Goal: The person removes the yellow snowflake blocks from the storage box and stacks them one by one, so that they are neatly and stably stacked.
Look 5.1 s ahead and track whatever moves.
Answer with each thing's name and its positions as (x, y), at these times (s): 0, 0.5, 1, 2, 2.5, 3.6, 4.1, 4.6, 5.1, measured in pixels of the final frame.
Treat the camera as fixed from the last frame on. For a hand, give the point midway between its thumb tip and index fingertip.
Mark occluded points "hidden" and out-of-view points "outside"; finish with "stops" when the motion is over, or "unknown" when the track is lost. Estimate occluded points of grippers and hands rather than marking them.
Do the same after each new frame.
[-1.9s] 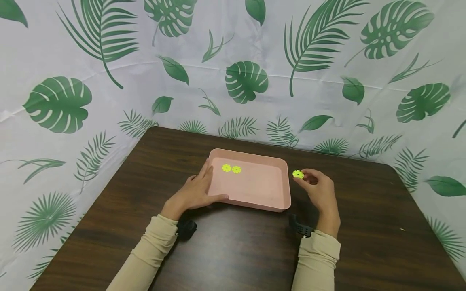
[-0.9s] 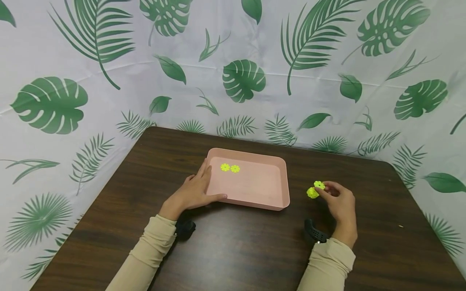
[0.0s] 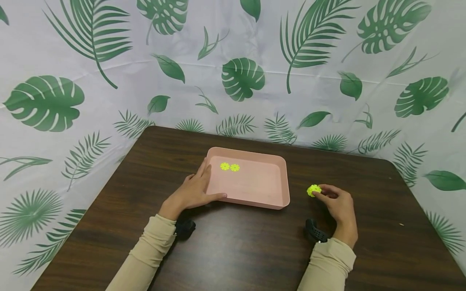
right hand: (318, 189) (318, 189) (317, 189) (317, 189) (321, 188) (268, 159) (244, 159) (235, 163) (236, 169)

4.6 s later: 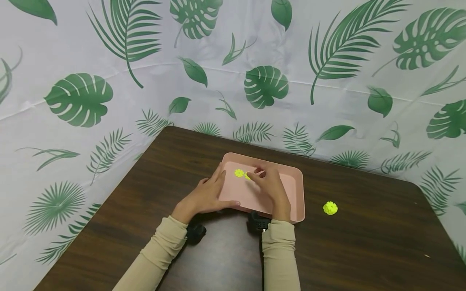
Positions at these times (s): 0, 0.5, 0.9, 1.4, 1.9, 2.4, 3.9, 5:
yellow snowflake block: (248, 175) (249, 175) (249, 176) (249, 176) (248, 176) (254, 172) (294, 177) (328, 190)
right hand: (251, 170) (252, 176) (250, 177) (250, 177) (251, 178) (254, 175) (295, 178) (330, 190)

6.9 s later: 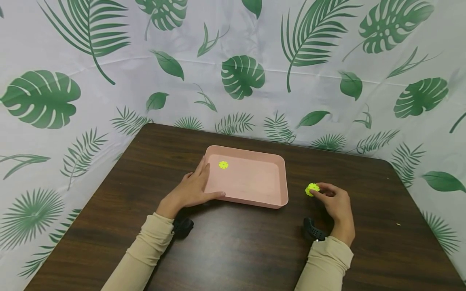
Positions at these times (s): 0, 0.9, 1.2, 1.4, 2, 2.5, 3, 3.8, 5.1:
right hand: (316, 187) (316, 187) (319, 181) (317, 176) (292, 163) (265, 158) (237, 156) (223, 158) (224, 166)

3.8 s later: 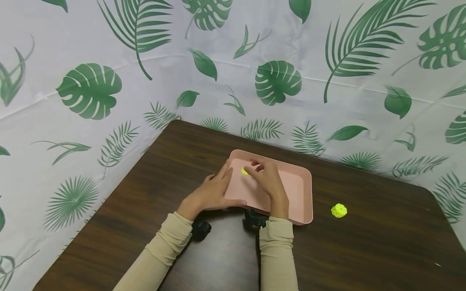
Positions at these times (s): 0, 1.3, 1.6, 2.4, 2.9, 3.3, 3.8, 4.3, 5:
yellow snowflake block: (245, 171) (246, 171) (246, 171) (260, 165) (280, 166) (297, 171) (319, 178) (340, 188) (351, 204)
right hand: (249, 163) (248, 172) (247, 173) (262, 167) (281, 169) (299, 173) (322, 181) (341, 189) (352, 204)

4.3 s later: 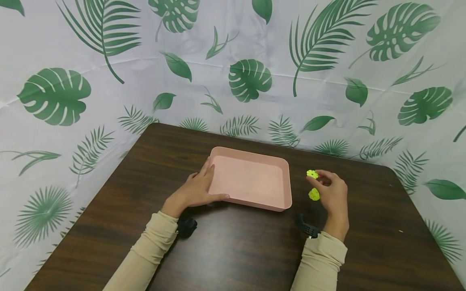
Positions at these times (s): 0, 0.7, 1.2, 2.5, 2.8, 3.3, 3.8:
yellow snowflake block: (312, 174) (324, 188) (318, 190) stops
right hand: (313, 175) (325, 188) (321, 190) (318, 191) (320, 190) (320, 176) (276, 170)

